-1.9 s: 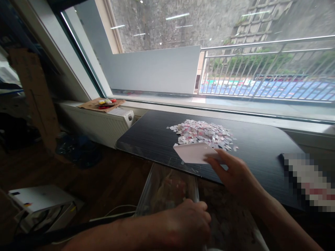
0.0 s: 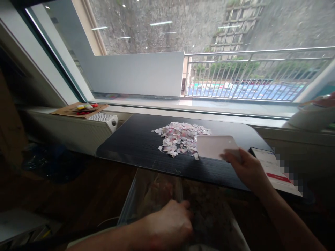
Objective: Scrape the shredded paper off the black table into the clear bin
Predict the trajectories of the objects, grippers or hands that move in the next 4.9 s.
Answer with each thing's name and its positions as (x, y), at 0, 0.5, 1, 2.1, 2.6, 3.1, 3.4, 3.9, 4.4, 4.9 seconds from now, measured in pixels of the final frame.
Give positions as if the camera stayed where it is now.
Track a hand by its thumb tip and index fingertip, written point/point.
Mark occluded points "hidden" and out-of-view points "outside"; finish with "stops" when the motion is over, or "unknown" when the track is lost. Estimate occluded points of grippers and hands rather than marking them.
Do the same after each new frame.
white plastic scraper: (217, 147) (218, 156) (222, 159) (222, 144) (217, 149) (218, 155) (216, 157) (218, 152) (219, 157) (216, 157)
right hand: (227, 154)/(226, 153) (226, 162)/(225, 163) (234, 165)/(231, 166) (227, 152)/(226, 151) (227, 157)/(225, 156) (226, 159)/(224, 161) (226, 161)/(224, 163) (225, 157)/(224, 159) (229, 163)/(227, 164) (225, 164)/(223, 163)

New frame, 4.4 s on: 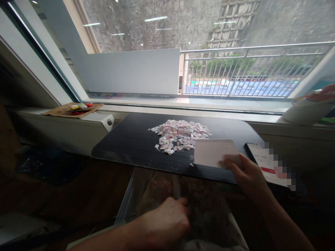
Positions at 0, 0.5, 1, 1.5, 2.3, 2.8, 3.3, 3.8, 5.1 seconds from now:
white plastic scraper: (215, 153) (213, 153) (213, 158) (214, 161) (209, 148) (212, 153) (212, 162) (196, 140) (211, 146)
clear plastic bin: (178, 208) (178, 209) (178, 209) (178, 209) (200, 212) (201, 213) (200, 213) (188, 209) (178, 208)
left hand: (179, 238)/(174, 236) (178, 237)/(175, 237) (178, 238)/(175, 237) (177, 237)/(174, 237) (206, 249)/(201, 249) (205, 249)/(200, 250) (206, 250)/(201, 250) (191, 240)/(185, 241) (177, 238)/(176, 235)
right hand: (225, 159)/(223, 159) (222, 159)/(220, 159) (223, 161)/(220, 161) (226, 165)/(222, 163) (218, 155)/(217, 155) (221, 159)/(220, 160) (223, 166)/(221, 166) (202, 146)/(202, 145) (219, 153)/(218, 152)

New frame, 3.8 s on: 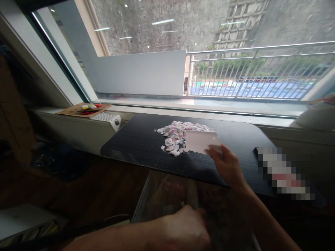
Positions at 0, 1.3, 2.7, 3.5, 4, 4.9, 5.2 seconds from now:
white plastic scraper: (203, 143) (218, 150) (221, 152) (223, 160) (232, 159) (224, 161) (227, 158)
clear plastic bin: (193, 213) (183, 212) stops
left hand: (196, 247)/(190, 246) (182, 243)/(181, 240) (184, 241)/(181, 239) stops
right hand: (209, 149)/(208, 148) (226, 157)/(225, 156) (233, 161)/(231, 161) (238, 166)/(237, 166) (244, 166)/(242, 165) (240, 168)/(239, 170) (241, 167)/(240, 168)

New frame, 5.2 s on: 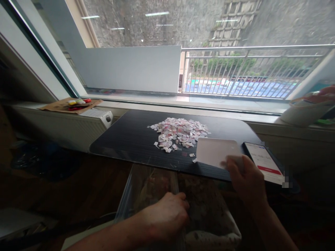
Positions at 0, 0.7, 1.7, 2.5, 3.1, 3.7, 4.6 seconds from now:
white plastic scraper: (218, 153) (217, 150) (214, 150) (206, 152) (218, 156) (213, 157) (222, 153)
clear plastic bin: (176, 206) (176, 205) (177, 205) (177, 205) (176, 205) (176, 206) (186, 208)
left hand: (178, 230)/(174, 230) (178, 230)/(175, 230) (178, 231)/(175, 231) (178, 229)/(175, 229) (178, 229)/(175, 230) (175, 233)/(172, 231) (183, 234)/(180, 234)
right hand: (231, 160)/(229, 161) (228, 158)/(227, 157) (222, 154)/(221, 155) (219, 155)/(218, 157) (232, 159)/(229, 161) (226, 159)/(224, 161) (230, 159)/(228, 160)

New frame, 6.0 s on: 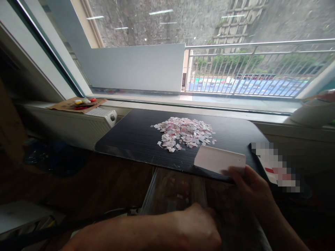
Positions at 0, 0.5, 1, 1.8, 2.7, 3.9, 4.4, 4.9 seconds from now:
white plastic scraper: (220, 161) (220, 164) (217, 163) (203, 152) (210, 158) (200, 141) (206, 152) (201, 147)
clear plastic bin: (200, 210) (201, 211) (201, 210) (200, 211) (199, 211) (173, 201) (187, 205) (193, 206)
left hand: (204, 245)/(200, 247) (203, 244)/(201, 247) (203, 244)/(200, 245) (203, 245)/(200, 246) (204, 245)/(200, 246) (174, 229)/(170, 230) (193, 235)/(187, 237) (199, 237)/(196, 237)
right hand: (228, 170)/(228, 170) (229, 173)/(229, 175) (228, 171)/(227, 172) (212, 159)/(214, 160) (222, 162)/(222, 165) (210, 148)/(209, 148) (216, 157)/(216, 160) (210, 154)/(210, 156)

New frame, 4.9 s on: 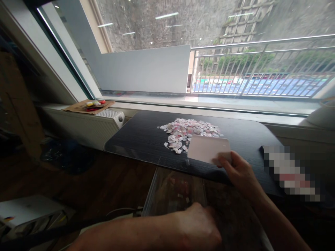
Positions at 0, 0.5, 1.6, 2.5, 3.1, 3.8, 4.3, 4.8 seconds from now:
white plastic scraper: (208, 150) (215, 156) (213, 154) (205, 143) (209, 148) (223, 162) (216, 158) (214, 151)
clear plastic bin: (200, 211) (201, 211) (201, 211) (187, 205) (182, 205) (182, 208) (180, 207) (176, 206)
left hand: (208, 243)/(204, 243) (208, 243)/(204, 243) (208, 246)/(203, 244) (186, 234)/(183, 235) (182, 232)/(181, 231) (182, 235)/(179, 231) (178, 235)/(176, 236) (174, 232)/(171, 233)
right hand: (218, 157)/(218, 159) (224, 162)/(222, 164) (223, 160)/(223, 163) (216, 150)/(216, 152) (222, 155)/(224, 159) (235, 166)/(232, 167) (229, 160)/(225, 161) (224, 155)/(222, 156)

